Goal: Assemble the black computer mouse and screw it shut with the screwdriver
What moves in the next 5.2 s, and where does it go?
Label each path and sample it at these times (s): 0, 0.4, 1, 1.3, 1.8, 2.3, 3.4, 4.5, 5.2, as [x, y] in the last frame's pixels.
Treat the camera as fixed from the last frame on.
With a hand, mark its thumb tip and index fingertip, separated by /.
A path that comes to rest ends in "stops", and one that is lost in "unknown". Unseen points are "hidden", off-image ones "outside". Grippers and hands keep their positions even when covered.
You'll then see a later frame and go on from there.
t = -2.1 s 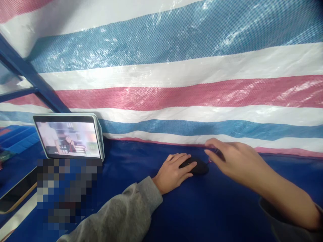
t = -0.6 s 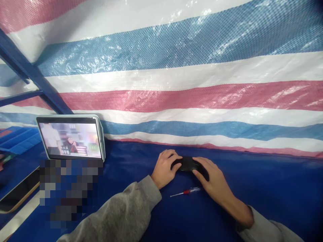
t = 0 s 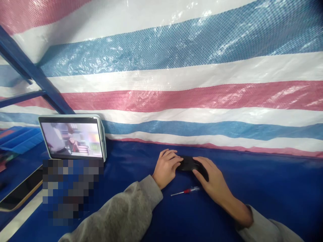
red and clear screwdriver: [187, 192] [187, 192] [187, 192] [187, 192] [187, 192] [187, 192] [202, 157] stops
left hand: [179, 161]/[185, 161] [179, 162]/[183, 165] [179, 162]/[183, 164] [187, 171]/[188, 158] [184, 163]/[185, 154] [189, 171]/[191, 159] [192, 176]/[192, 162] [189, 174]/[193, 162] [189, 174]/[193, 162]
right hand: [195, 170]/[194, 160] [195, 169]/[194, 160] [195, 169]/[194, 160] [195, 170]/[194, 160] [195, 169]/[193, 159] [206, 190]/[200, 189] [201, 147]/[203, 153] [204, 149]/[195, 147] [207, 151]/[196, 146]

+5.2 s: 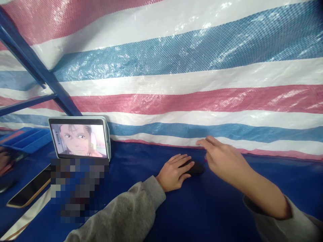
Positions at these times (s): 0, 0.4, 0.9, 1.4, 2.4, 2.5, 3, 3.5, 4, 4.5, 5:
right hand: [209, 152]/[198, 147] [209, 153]/[198, 150] [209, 152]/[199, 150] [205, 151]/[201, 154] [207, 152]/[198, 150] stops

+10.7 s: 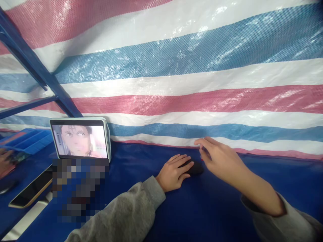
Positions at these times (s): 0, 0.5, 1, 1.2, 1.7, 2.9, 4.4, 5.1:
red and clear screwdriver: [203, 155] [208, 155] [197, 187] [193, 195] stops
black computer mouse body: [192, 168] [191, 167] [188, 164] [186, 163] [190, 170] [192, 175] stops
black mouse top shell: hidden hidden hidden hidden hidden [189, 161] [185, 152] [185, 152]
green and brown circuit board: hidden hidden hidden hidden hidden [188, 173] [194, 160] [195, 162]
left hand: [191, 175]/[195, 163] [190, 176]/[195, 162] [185, 169]/[189, 157] [186, 168]/[187, 158] [186, 167]/[189, 161] [180, 160]/[183, 153] [188, 164]/[194, 157] [188, 166]/[193, 158]
right hand: [204, 149]/[196, 146] [206, 149]/[200, 146] [209, 186]/[200, 188] [208, 193]/[201, 195] [197, 174]/[192, 164] [201, 162]/[199, 153] [200, 167]/[199, 155] [199, 167]/[199, 156]

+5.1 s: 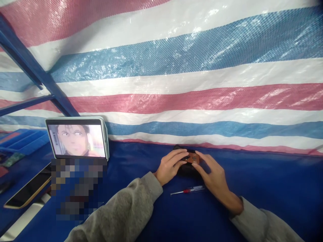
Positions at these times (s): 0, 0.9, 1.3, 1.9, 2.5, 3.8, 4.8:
black mouse top shell: [180, 148] [180, 148] [180, 148] [180, 148] [180, 148] [180, 148] [186, 153]
green and brown circuit board: [191, 158] [192, 158] [191, 158] [191, 159] [192, 163] [188, 167] [187, 167]
left hand: [185, 162]/[189, 154] [188, 163]/[186, 151] [187, 163]/[186, 152] [188, 165]/[189, 153] [188, 167]/[188, 158] [184, 170]/[183, 164] [184, 168]/[185, 161]
right hand: [195, 163]/[196, 153] [197, 163]/[198, 152] [196, 165]/[196, 153] [197, 164]/[196, 158] [201, 163]/[197, 166] [203, 161]/[197, 162] [200, 161]/[196, 156]

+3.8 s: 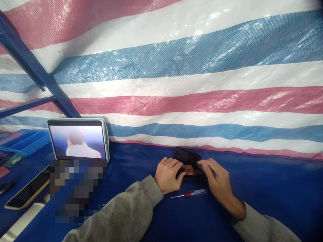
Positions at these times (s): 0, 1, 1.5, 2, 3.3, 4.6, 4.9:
black mouse top shell: [187, 155] [187, 156] [188, 156] [193, 154] [191, 167] stops
left hand: [185, 173]/[184, 167] [185, 171]/[186, 164] [184, 170]/[185, 165] [186, 169]/[184, 161] [186, 179]/[187, 154] [186, 178]/[187, 156] [186, 177]/[187, 157]
right hand: [204, 165]/[198, 165] [201, 164]/[197, 159] [197, 164]/[194, 159] [202, 159]/[202, 156] [193, 174]/[190, 160] stops

